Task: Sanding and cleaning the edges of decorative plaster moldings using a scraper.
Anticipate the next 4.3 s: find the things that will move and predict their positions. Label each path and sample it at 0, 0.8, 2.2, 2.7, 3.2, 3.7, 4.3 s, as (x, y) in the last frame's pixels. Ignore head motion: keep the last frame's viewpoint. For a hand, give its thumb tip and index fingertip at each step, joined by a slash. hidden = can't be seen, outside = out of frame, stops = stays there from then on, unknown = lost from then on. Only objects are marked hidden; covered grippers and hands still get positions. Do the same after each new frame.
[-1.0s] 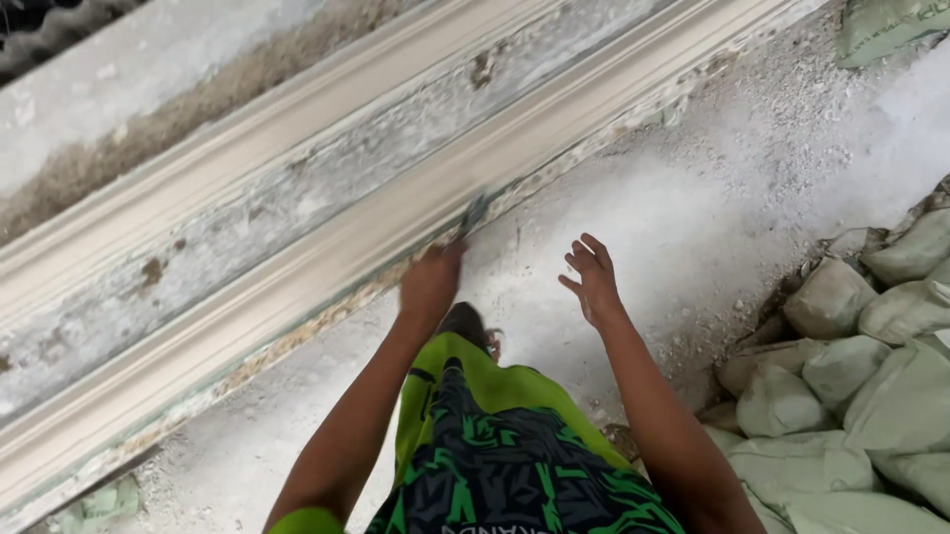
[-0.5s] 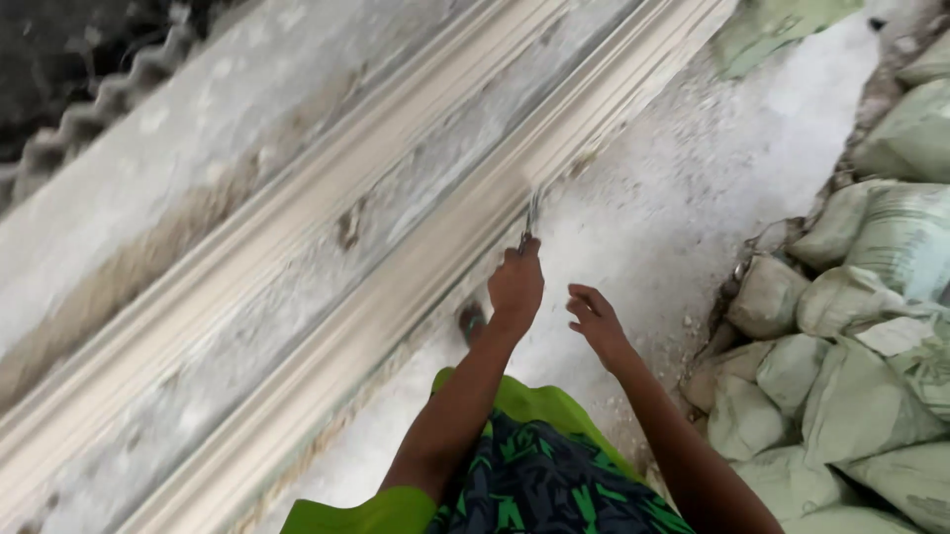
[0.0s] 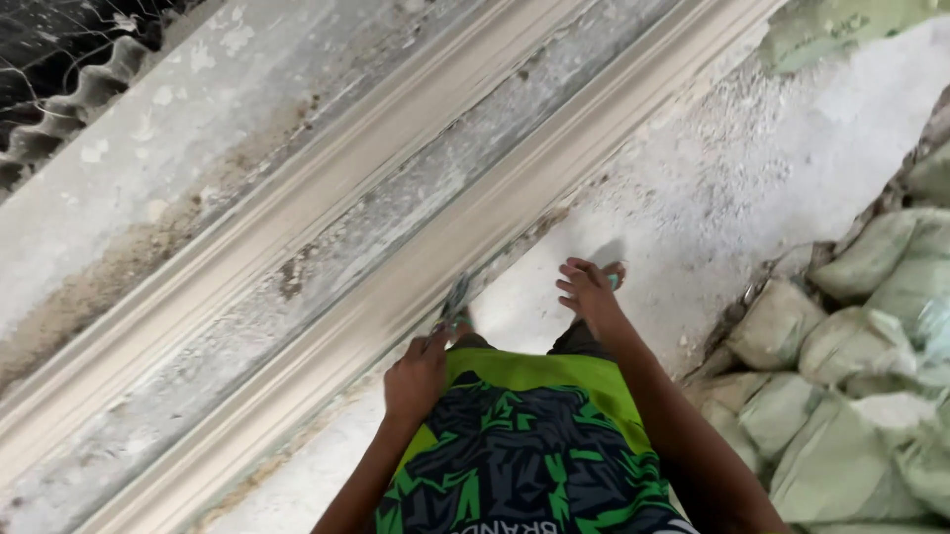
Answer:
metal scraper: (454, 300) (621, 124) (673, 82) (669, 83) (675, 74) (649, 104) (682, 75)
left hand: (441, 351)/(448, 336) (614, 168)/(618, 149) (656, 118)/(672, 98) (660, 121)/(662, 107) (666, 114)/(675, 110) (641, 142)/(644, 128) (678, 118)/(675, 98)
right hand: (574, 267)/(570, 260) (670, 128)/(658, 129) (720, 65)/(689, 92) (720, 68)/(686, 96) stops

